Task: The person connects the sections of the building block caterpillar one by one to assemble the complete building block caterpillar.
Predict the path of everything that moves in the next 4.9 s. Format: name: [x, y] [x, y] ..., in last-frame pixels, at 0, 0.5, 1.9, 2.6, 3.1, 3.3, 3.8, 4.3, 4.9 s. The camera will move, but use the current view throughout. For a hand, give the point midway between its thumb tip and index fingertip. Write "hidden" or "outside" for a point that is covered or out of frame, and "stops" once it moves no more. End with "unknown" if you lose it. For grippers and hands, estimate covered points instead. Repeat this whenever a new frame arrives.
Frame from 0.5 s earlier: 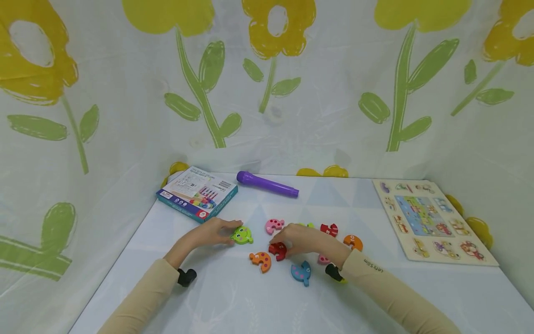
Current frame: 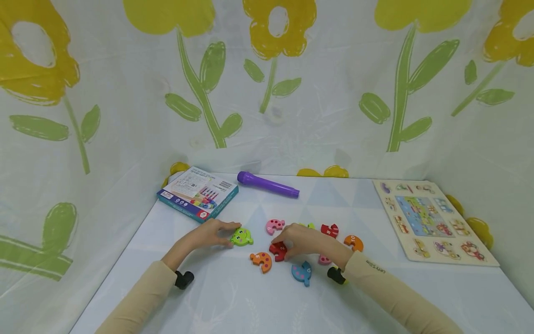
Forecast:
red dotted caterpillar block: [279, 250] [272, 244] [256, 239] stops
right hand: [275, 254] [270, 247] [253, 243] [251, 244] [253, 242] [259, 241] [264, 258] [260, 266] [262, 264]

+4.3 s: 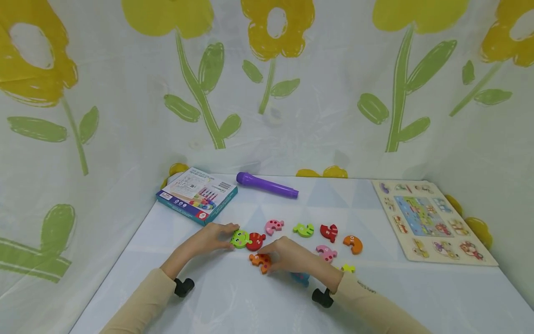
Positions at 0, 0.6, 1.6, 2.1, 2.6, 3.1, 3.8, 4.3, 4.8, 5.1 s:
red dotted caterpillar block: [255, 241] [255, 242] [255, 250] stops
orange dotted caterpillar block: [262, 262] [265, 260] [268, 243] [267, 243] [266, 245] [266, 246] [266, 248] stops
left hand: [235, 239] [235, 239] [236, 244] [236, 245] [236, 246] [236, 246] [236, 246] [239, 246] [244, 246] [247, 245]
right hand: [259, 267] [261, 265] [265, 247] [263, 247] [263, 250] [262, 251] [267, 247] [280, 247] [284, 247] [287, 244]

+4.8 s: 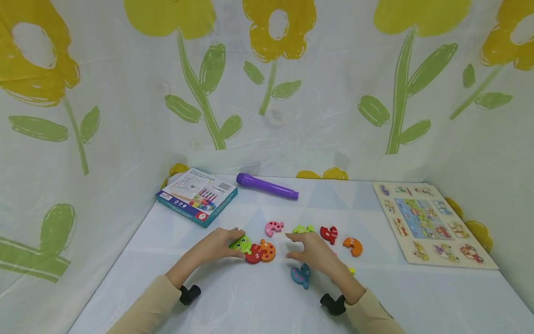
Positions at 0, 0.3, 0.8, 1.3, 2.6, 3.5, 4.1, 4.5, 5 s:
orange dotted caterpillar block: [267, 251] [267, 253] [266, 255] hidden [265, 258] [262, 262] [262, 263] [260, 266] [259, 267]
pink dotted caterpillar block: [326, 256] [326, 256] [326, 256] [326, 256] [326, 256] [324, 255] [321, 247] [304, 245] [286, 250]
right hand: [284, 248] [287, 246] [293, 243] [300, 235] [323, 246] [319, 262] [317, 253] [302, 249] [283, 254]

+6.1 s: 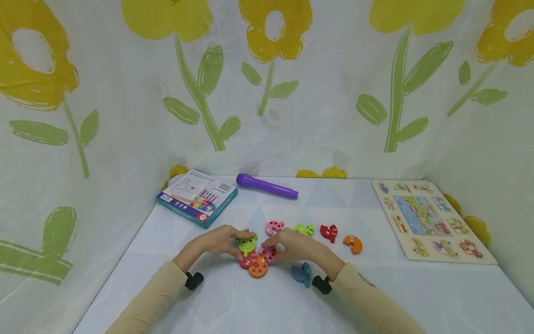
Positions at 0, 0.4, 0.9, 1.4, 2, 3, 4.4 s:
right hand: [265, 256] [264, 259] [264, 258] [264, 259] [274, 258] [304, 240] [301, 229]

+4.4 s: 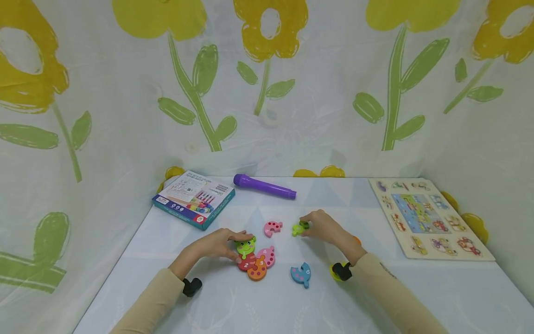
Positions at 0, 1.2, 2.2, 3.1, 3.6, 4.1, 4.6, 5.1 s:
lime green striped caterpillar block: [300, 228] [298, 229] [297, 233] [285, 245] [277, 247] stops
right hand: [299, 229] [293, 231] [294, 236] [282, 248] [275, 251] [273, 253] stops

